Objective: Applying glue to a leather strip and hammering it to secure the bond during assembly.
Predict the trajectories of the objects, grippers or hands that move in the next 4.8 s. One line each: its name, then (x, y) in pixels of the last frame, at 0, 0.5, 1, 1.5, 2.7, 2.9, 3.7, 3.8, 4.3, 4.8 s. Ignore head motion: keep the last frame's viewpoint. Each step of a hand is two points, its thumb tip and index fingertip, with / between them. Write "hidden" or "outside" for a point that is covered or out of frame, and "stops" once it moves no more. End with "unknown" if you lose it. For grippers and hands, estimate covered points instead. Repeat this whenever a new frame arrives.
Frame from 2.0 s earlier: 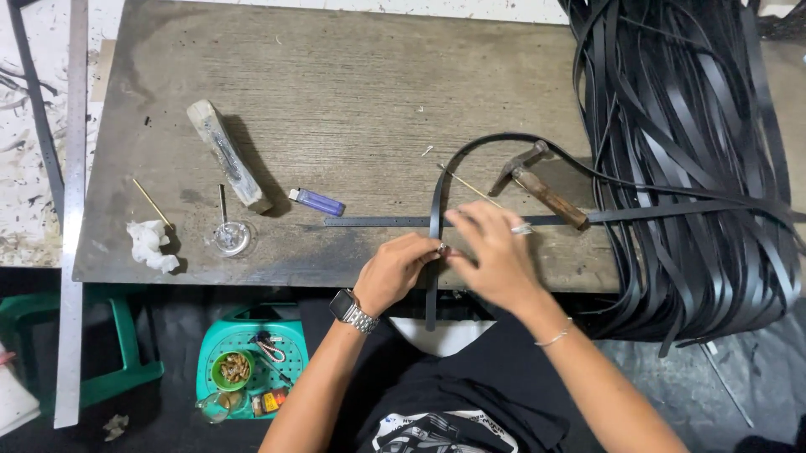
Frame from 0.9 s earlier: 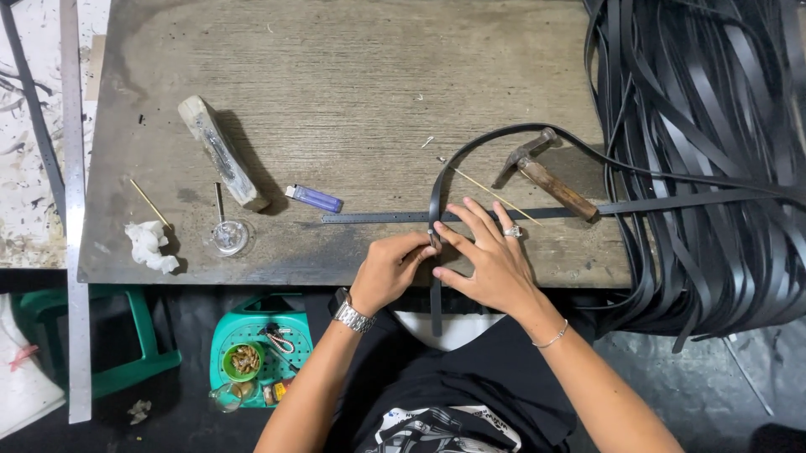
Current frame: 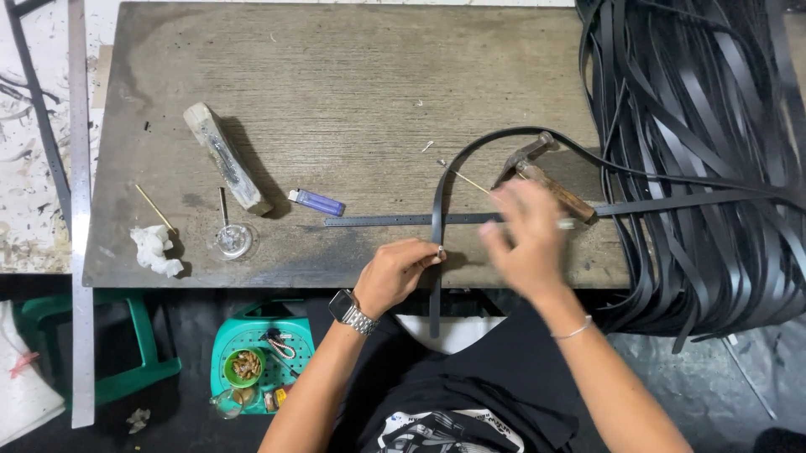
wooden-handled hammer: (545, 181) (545, 185) (501, 274) (546, 199) (550, 176) stops
thin metal hole punch: (440, 254) (442, 253) (440, 257) (440, 253) (393, 220) (407, 229) (392, 224) (397, 225) (413, 232) (426, 231)
left hand: (437, 256)/(447, 252) (433, 257)/(446, 253) (436, 259)/(443, 255) (433, 257)/(444, 253) (395, 220)/(404, 221) (406, 227)/(413, 229) (394, 224)/(402, 222) (398, 225)/(404, 223) (417, 232)/(422, 228) (428, 238)/(431, 231)
right hand: (486, 220)/(491, 193) (530, 206)/(552, 195) (510, 300)/(513, 280) (539, 218)/(557, 199) (433, 278)/(428, 229) (433, 280)/(429, 231) (423, 282)/(433, 216) (432, 279)/(438, 214) (421, 283)/(430, 211) (420, 288)/(425, 210)

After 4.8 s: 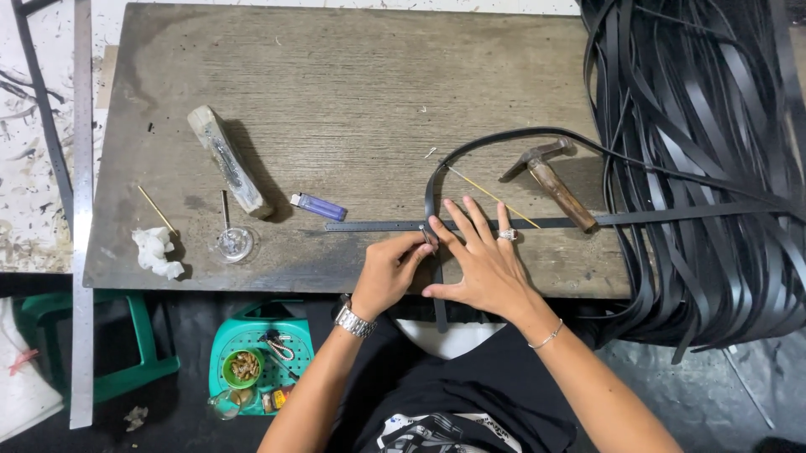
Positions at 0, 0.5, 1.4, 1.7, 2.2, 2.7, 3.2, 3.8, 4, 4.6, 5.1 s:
wooden-handled hammer: (554, 185) (554, 185) (552, 198) (492, 275) (503, 262) (539, 184) (547, 189) stops
thin metal hole punch: (428, 238) (433, 242) (441, 250) (437, 256) (442, 252) (443, 254) (420, 235) (412, 230) (411, 229) (413, 232) (433, 251)
left hand: (430, 245)/(433, 238) (431, 250)/(440, 246) (433, 253)/(443, 253) (429, 256)/(445, 254) (429, 255)/(445, 256) (430, 256)/(446, 252) (420, 238)/(426, 237) (416, 233)/(424, 232) (417, 234)/(423, 233) (417, 234)/(423, 232) (438, 258)/(441, 253)
right hand: (422, 295)/(428, 217) (425, 294)/(429, 218) (539, 216)/(548, 211) (494, 292)/(507, 294) (506, 281)/(510, 275) (501, 228)/(499, 194) (429, 282)/(430, 239) (433, 285)/(445, 275) (434, 285)/(448, 259) (433, 284)/(446, 275) (435, 286)/(446, 254)

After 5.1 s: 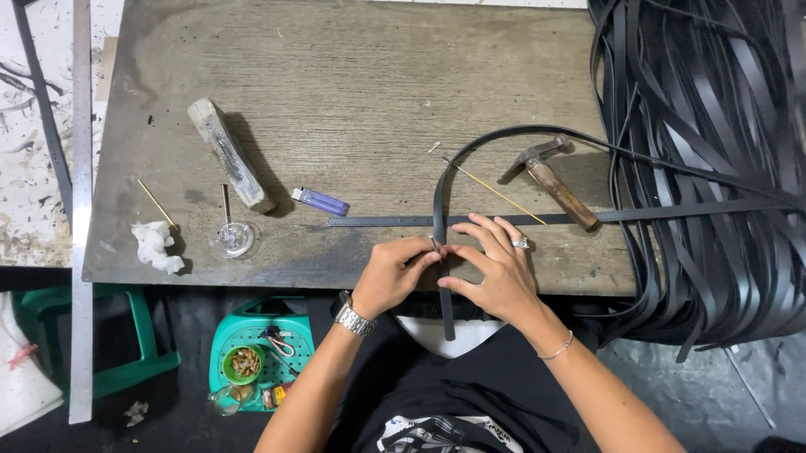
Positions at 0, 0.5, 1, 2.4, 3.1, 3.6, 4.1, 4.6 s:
thin metal hole punch: (436, 247) (440, 247) (451, 257) (450, 259) (418, 233) (431, 233) (436, 236) (444, 245)
left hand: (441, 255)/(445, 249) (440, 256)/(443, 255) (442, 260)/(450, 257) (435, 260)/(448, 262) (425, 235)/(431, 241) (435, 240)/(438, 240) (438, 242)/(445, 237) (444, 249)/(452, 245)
right hand: (437, 282)/(449, 250) (438, 281)/(449, 251) (544, 202)/(572, 175) (551, 210)/(568, 192) (442, 285)/(446, 240) (442, 291)/(443, 244) (442, 288)/(443, 243) (462, 267)/(467, 228)

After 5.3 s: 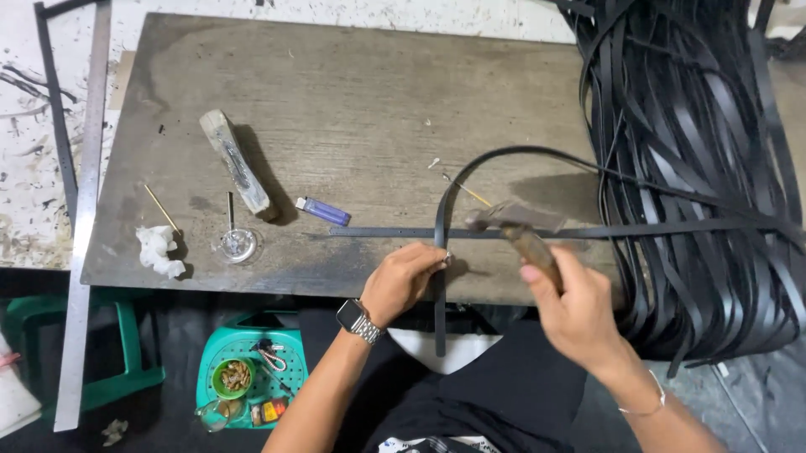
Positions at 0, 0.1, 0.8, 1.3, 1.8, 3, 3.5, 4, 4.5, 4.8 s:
wooden-handled hammer: (534, 250) (508, 266) (536, 233) (562, 201) (562, 201) (562, 201) (568, 200) (494, 271) (498, 270) (558, 210)
thin metal hole punch: (447, 259) (448, 260) (447, 259) (447, 257) (423, 238) (439, 250) (445, 257) stops
left hand: (441, 262)/(449, 260) (438, 263)/(448, 261) (436, 262)/(448, 262) (438, 263)/(449, 258) (427, 242)/(431, 242) (437, 257)/(443, 255) stops
right hand: (527, 273)/(533, 260) (510, 288)/(514, 273) (533, 249)/(544, 241) (467, 259)/(461, 233) (437, 282)/(442, 241) (437, 287)/(443, 249) (561, 213)/(581, 206) (503, 293)/(511, 301) (502, 295)/(511, 305) (552, 224)/(571, 211)

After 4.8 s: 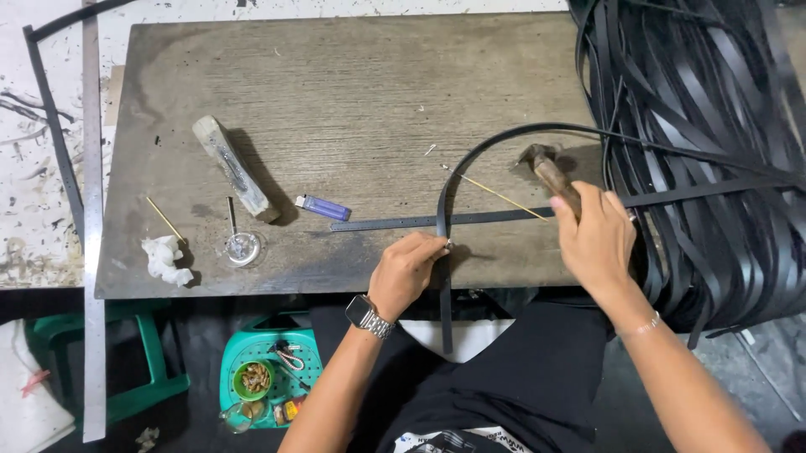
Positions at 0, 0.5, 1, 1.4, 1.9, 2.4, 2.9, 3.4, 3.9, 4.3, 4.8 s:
wooden-handled hammer: (559, 187) (561, 182) (561, 182) (561, 182) (561, 182) (561, 180) (489, 254) (500, 254) (531, 185) (543, 196) (543, 196)
thin metal hole punch: (448, 245) (445, 243) (429, 229) (433, 232) (439, 239) (444, 241) (439, 245) (447, 244) (446, 244) (421, 227) (423, 228)
looped black leather strap: (531, 127) (528, 127) (523, 137) (524, 136) (526, 134) (520, 139) (517, 140) (519, 139) (519, 140) stops
left hand: (435, 250)/(447, 245) (435, 249)/(447, 243) (432, 237)/(438, 232) (436, 241)/(441, 236) (438, 246)/(446, 240) (433, 248)/(444, 243) (431, 249)/(446, 249) (430, 248)/(446, 242) (430, 251)/(446, 244) (421, 232)/(429, 226) (424, 230)/(430, 223)
right hand: (554, 202)/(573, 187) (445, 266)/(442, 218) (439, 282)/(440, 233) (438, 281)/(439, 233) (451, 271)/(453, 225) (555, 193)/(573, 186) (493, 275)/(499, 270) (506, 276)/(513, 273) (513, 218)/(517, 194) (442, 271)/(444, 231) (442, 274)/(441, 229)

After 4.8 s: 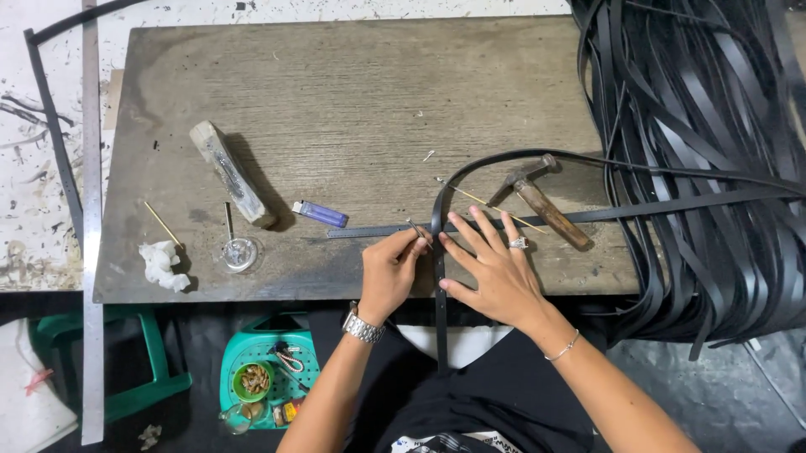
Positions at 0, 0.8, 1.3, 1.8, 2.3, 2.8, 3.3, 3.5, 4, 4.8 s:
wooden-handled hammer: (543, 205) (543, 205) (543, 205) (541, 202) (516, 237) (486, 261) (523, 255) (493, 266) (492, 267) (514, 202)
thin metal hole punch: (421, 235) (428, 235) (429, 235) (440, 244) (440, 243) (443, 244) (446, 246) (442, 248) (439, 248) (443, 242)
left hand: (421, 238)/(428, 231) (427, 244)/(434, 233) (423, 246)/(434, 235) (429, 251)/(440, 246) (431, 251)/(439, 247) (428, 251)/(440, 253) (434, 250)/(444, 249) (431, 250)/(442, 249) (434, 251)/(442, 250) (438, 248)/(442, 244)
right hand: (439, 282)/(439, 237) (438, 286)/(440, 244) (438, 286)/(440, 244) (537, 217)/(557, 197) (503, 258)/(510, 253) (483, 282)/(494, 269) (520, 277)/(517, 273) (495, 288)/(498, 273) (496, 287)/(500, 279) (520, 220)/(522, 197)

